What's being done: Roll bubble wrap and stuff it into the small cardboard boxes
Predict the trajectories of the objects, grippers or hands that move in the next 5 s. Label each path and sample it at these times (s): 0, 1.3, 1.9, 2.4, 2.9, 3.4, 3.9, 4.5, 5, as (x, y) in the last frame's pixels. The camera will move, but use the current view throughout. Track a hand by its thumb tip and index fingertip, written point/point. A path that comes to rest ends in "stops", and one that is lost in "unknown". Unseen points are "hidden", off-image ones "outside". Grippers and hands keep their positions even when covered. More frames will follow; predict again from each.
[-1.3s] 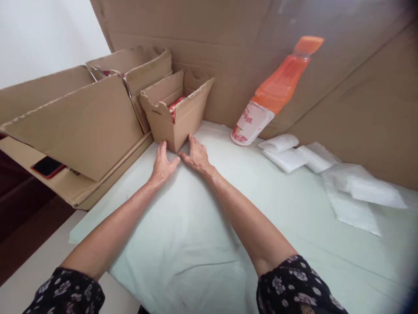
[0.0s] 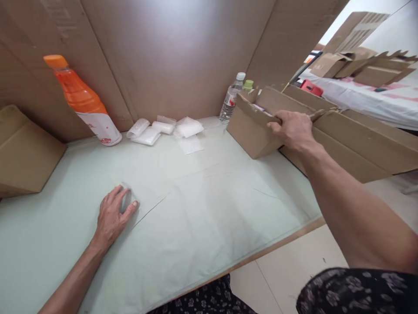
small cardboard box with purple-white packs: (255, 125) (100, 167) (109, 164) (99, 163) stops
long bubble wrap strip: (189, 127) (189, 127) (188, 127) (187, 167) (205, 187) (148, 217) (153, 216) (164, 210) (135, 222)
left hand: (135, 200)/(130, 190) (99, 195)/(89, 191) (111, 192)/(97, 190) (132, 210)/(91, 189) (129, 233)/(133, 229) (100, 229)/(93, 208) (123, 245)/(116, 218) (141, 253)/(147, 239) (121, 224)/(127, 217)
right hand: (267, 123)/(272, 127) (158, 185)/(153, 166) (197, 122)/(193, 122) (199, 167)/(188, 167) (244, 151)/(243, 150) (183, 194)/(178, 178) (188, 208)/(182, 193) (202, 195)/(208, 197) (146, 224)/(142, 218)

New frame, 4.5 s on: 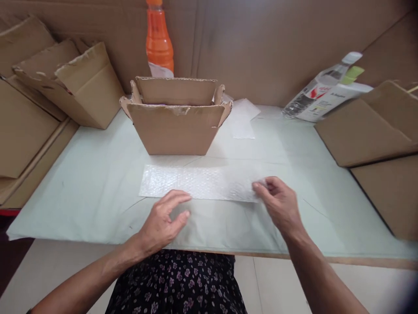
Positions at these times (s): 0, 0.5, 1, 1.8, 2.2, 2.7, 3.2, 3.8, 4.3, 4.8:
small cardboard box with purple-white packs: (176, 118) (176, 118) (176, 118) (176, 118) (176, 118) (176, 118) (176, 118) (187, 119) (106, 150) (64, 150)
long bubble wrap strip: (202, 183) (180, 181) (176, 181) (178, 185) (186, 71) (183, 107) (181, 109) outside stops
left hand: (187, 208)/(192, 199) (172, 179)/(174, 176) (157, 175)/(162, 167) (150, 176)/(149, 176) (140, 75)/(147, 74) (151, 110)/(155, 107) (166, 113)/(168, 116) (156, 128)/(152, 117) (85, 184)/(65, 176) (79, 178)/(34, 171)
right hand: (251, 183)/(255, 188) (197, 187)/(192, 181) (192, 187)/(188, 182) (204, 178)/(209, 181) (219, 66)/(225, 66) (211, 108)/(213, 104) (197, 114)/(193, 118) (215, 128)/(217, 122) (137, 130)/(134, 120) (88, 132)/(90, 119)

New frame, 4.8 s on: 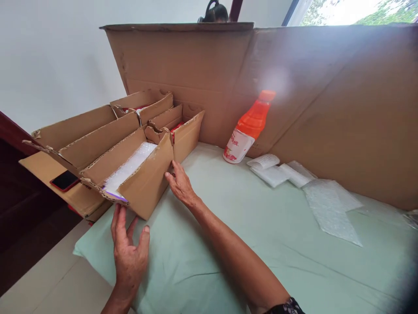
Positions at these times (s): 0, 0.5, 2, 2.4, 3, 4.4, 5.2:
wide bubble wrap sheet: (271, 175) (271, 175) (271, 175) (271, 175) (271, 175) (271, 175) (350, 206)
left hand: (148, 223)/(123, 204) (192, 199)/(200, 187) (244, 245)/(233, 221) (248, 253)/(240, 227) (228, 306)/(239, 263) outside/(257, 232) outside/(256, 236)
right hand: (165, 174)/(168, 161) (202, 205)/(197, 196) unknown

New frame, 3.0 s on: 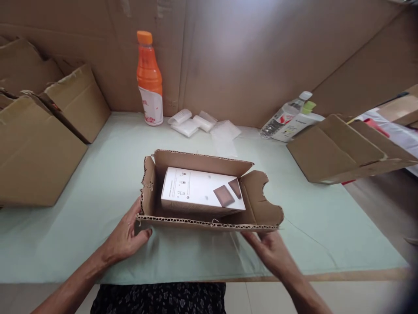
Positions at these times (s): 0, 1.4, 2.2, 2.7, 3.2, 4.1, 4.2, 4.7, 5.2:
small cardboard box with white product carton: (206, 196) (186, 182) (188, 174) (207, 195) (167, 131) (172, 130) stops
wide bubble wrap sheet: (187, 128) (187, 128) (207, 124) (251, 153) (251, 153) (256, 161) (254, 163) (204, 213) (192, 207)
left hand: (146, 223)/(154, 194) (164, 220)/(152, 164) (161, 224)/(152, 167) (159, 221)/(156, 196) (149, 157)/(143, 146) (148, 176)/(136, 157) (152, 187)/(142, 168) (158, 197)/(153, 181) (169, 213)/(173, 199)
right hand: (246, 222)/(238, 216) (180, 171)/(169, 174) (231, 128)/(228, 126) (234, 234)/(230, 215) (190, 156)/(192, 145) (231, 178)/(231, 163) (245, 183)/(243, 173) (222, 201)/(215, 195) (215, 189)/(211, 188)

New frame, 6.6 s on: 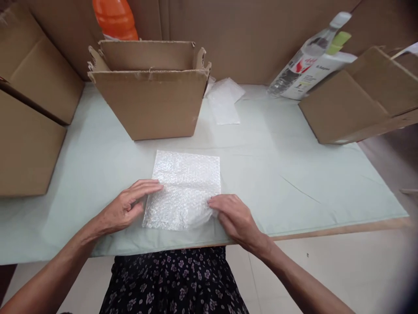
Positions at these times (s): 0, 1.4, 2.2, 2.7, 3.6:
wide bubble wrap sheet: (184, 189) (162, 209) (159, 189) (158, 184) (142, 206)
left hand: (140, 201)/(162, 190) (162, 169)/(171, 152) (165, 209)/(167, 192) (167, 197)/(169, 184) (171, 209)/(160, 183)
right hand: (218, 209)/(207, 209) (197, 217)/(189, 203) (190, 209)/(186, 184) (189, 206)/(186, 190) (182, 212)/(184, 186)

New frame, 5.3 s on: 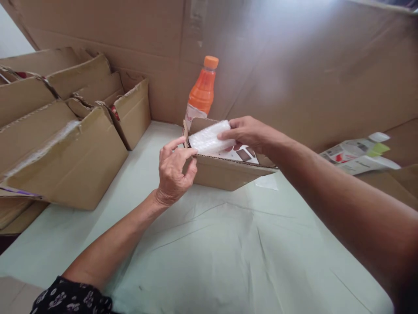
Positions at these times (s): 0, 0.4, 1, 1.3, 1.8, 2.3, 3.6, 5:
small cardboard box with white product carton: (225, 161) (222, 164) (218, 164) (217, 162) (220, 161) (223, 158) (149, 117) (172, 125)
wide bubble wrap sheet: (210, 139) (196, 133) (195, 133) (191, 135) (192, 136) (193, 137) hidden hidden
left hand: (191, 157)/(197, 154) (190, 156)/(198, 153) (190, 155)/(197, 153) (190, 157)/(198, 154) (191, 157)/(197, 151) (188, 169)/(184, 148) (161, 169)/(151, 148) (192, 204)/(189, 195)
right hand: (219, 137)/(221, 135) (192, 140)/(190, 134) (193, 137)/(190, 135) (192, 141)/(193, 140) (189, 137)/(193, 137) (249, 178)/(255, 165) (166, 155)/(170, 138) outside

